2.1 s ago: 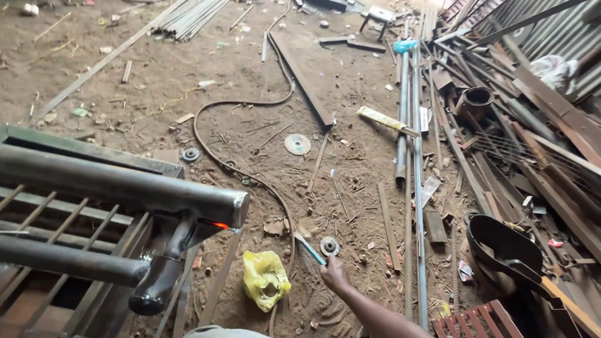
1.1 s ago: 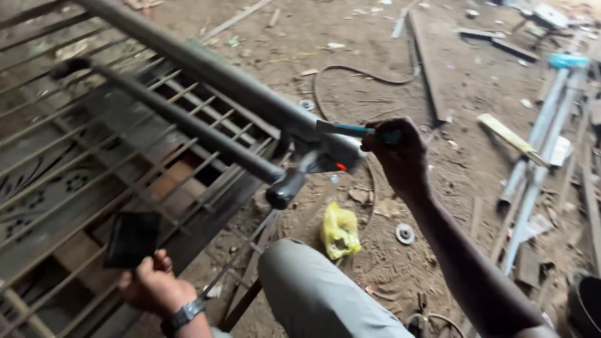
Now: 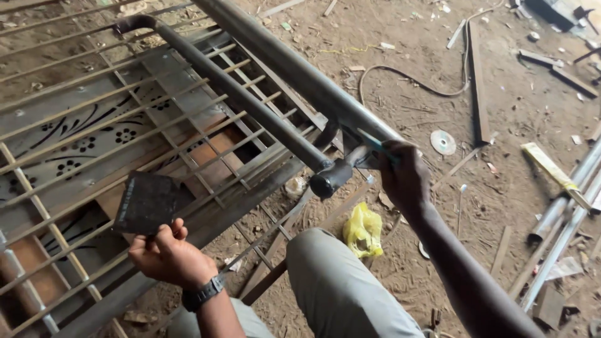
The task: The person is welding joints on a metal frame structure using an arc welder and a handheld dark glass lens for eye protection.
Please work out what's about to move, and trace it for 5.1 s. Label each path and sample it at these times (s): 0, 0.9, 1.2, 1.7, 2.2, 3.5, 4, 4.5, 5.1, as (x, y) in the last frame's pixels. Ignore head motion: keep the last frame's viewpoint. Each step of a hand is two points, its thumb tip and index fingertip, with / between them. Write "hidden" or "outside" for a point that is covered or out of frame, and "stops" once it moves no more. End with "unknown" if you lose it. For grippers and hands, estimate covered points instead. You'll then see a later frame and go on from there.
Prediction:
blue-handled metal chisel: (376, 146) (378, 152) (369, 146) (391, 149) (371, 153) (378, 144) (367, 143) (377, 145) (377, 151)
dark welding glass lens: (147, 204) (128, 212) (128, 210) (132, 218) (133, 218) (118, 216) (122, 215) (118, 218) (125, 212)
left hand: (161, 227)/(150, 229) (149, 235)/(138, 238) (151, 235)/(141, 239) (151, 239)/(142, 245) (148, 238)/(138, 242) (138, 238)/(127, 242) (142, 236)/(130, 241) (138, 237)/(127, 244) (143, 232)/(131, 237)
right hand: (379, 153)/(393, 148) (388, 159)/(400, 159) (384, 159)/(397, 159) (388, 159)/(402, 159) (377, 159)/(390, 157) (378, 157)/(391, 155) (369, 153)/(382, 150) (385, 156)/(400, 154) (391, 156)/(406, 151)

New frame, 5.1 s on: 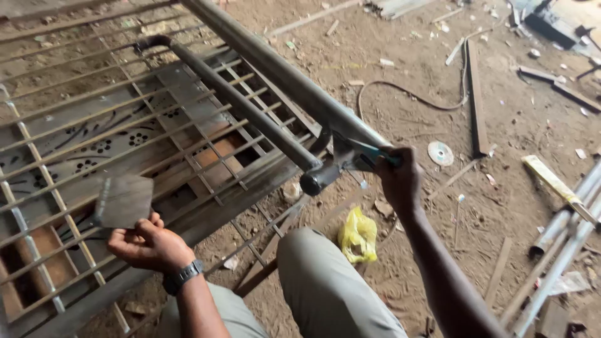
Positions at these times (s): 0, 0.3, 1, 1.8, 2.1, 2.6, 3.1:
blue-handled metal chisel: (370, 150) (375, 139) (355, 132) (361, 130) (379, 141) (396, 160) (395, 170)
left hand: (140, 221)/(129, 225) (139, 221)/(127, 225) (136, 224)/(125, 229) (135, 225)/(127, 228) (138, 224)/(127, 225) (134, 229)/(121, 232) outside
right hand: (383, 155)/(398, 151) (380, 141)/(393, 134) (363, 129)/(372, 121) (372, 126)/(382, 118) (390, 140)/(403, 135) (398, 171)/(411, 171) (394, 175)/(408, 175)

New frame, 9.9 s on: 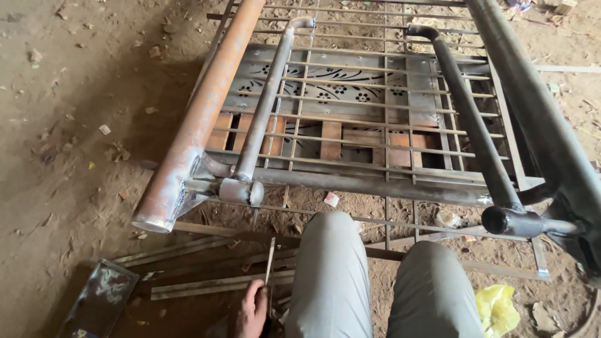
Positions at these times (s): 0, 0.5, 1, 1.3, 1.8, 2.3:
dark welding glass lens: (269, 322) outside outside outside outside outside
welding electrode rod: (269, 263) (339, 316) outside outside outside outside
left hand: (265, 292)/(262, 284) outside outside outside outside outside

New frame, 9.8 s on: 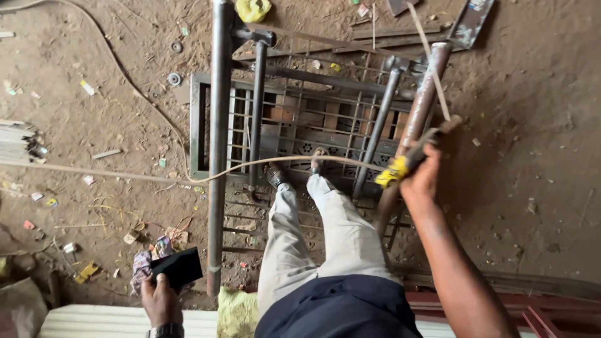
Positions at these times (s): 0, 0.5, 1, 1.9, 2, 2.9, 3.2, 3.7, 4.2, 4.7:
dark welding glass lens: (177, 269) (183, 292) (199, 228) (181, 112) (196, 122) (216, 123) (233, 120) stops
electrode holder with yellow tape and cable: (415, 155) (420, 71) (417, 98) (288, 111) (285, 114) (281, 118) stops
welding electrode rod: (428, 58) (399, 7) (361, 31) (244, 91) (243, 97) (250, 107) (242, 107) stops
left hand: (161, 274)/(162, 270) (170, 302)/(167, 298) (186, 234)/(188, 232) (182, 122)/(185, 121) (197, 132)/(197, 130) (219, 137)/(213, 128) (231, 135)/(224, 125) stops
right hand: (430, 148)/(411, 145) (494, 39)/(409, 49) (405, 104)/(411, 100) (283, 129)/(292, 109) (282, 130)/(290, 110) (282, 134)/(283, 112) (282, 135)/(283, 113) stops

